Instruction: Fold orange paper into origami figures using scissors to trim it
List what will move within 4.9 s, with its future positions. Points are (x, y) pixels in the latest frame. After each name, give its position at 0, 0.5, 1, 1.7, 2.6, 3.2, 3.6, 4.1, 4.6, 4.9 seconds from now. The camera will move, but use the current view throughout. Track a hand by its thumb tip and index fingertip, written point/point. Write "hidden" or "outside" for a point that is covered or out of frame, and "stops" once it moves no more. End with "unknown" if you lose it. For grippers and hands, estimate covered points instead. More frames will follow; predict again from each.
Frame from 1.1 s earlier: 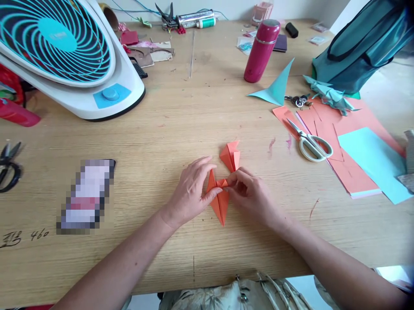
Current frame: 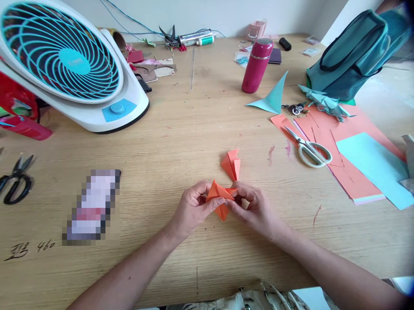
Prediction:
orange folded paper: (220, 197) (218, 197) (218, 204) (223, 189) (212, 205) (219, 209) stops
left hand: (228, 200)/(221, 200) (224, 195)/(219, 199) (217, 196)/(214, 199) (218, 189)/(220, 185) (210, 206)/(214, 202) (213, 212)/(214, 217) (212, 210)/(214, 215) (212, 208)/(215, 213) (215, 212)/(212, 218) (211, 216)/(213, 221)
right hand: (222, 202)/(232, 209) (220, 204)/(229, 214) (231, 193)/(216, 202) (228, 190)/(234, 194) (219, 224)/(210, 211) (228, 216)/(225, 218) (227, 208)/(225, 213) (227, 213)/(223, 213) (226, 213)/(223, 215) (231, 215)/(227, 219)

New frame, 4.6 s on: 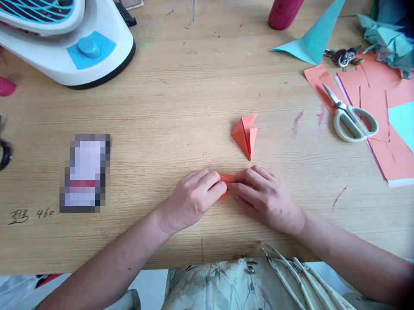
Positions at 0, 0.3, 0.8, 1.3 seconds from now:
left hand: (222, 188)/(218, 194) (217, 192)/(219, 197) (226, 188)/(222, 191) (227, 193)/(228, 188)
right hand: (235, 190)/(230, 191) (241, 192)/(235, 196) (245, 188)/(239, 186) (249, 184)/(245, 183)

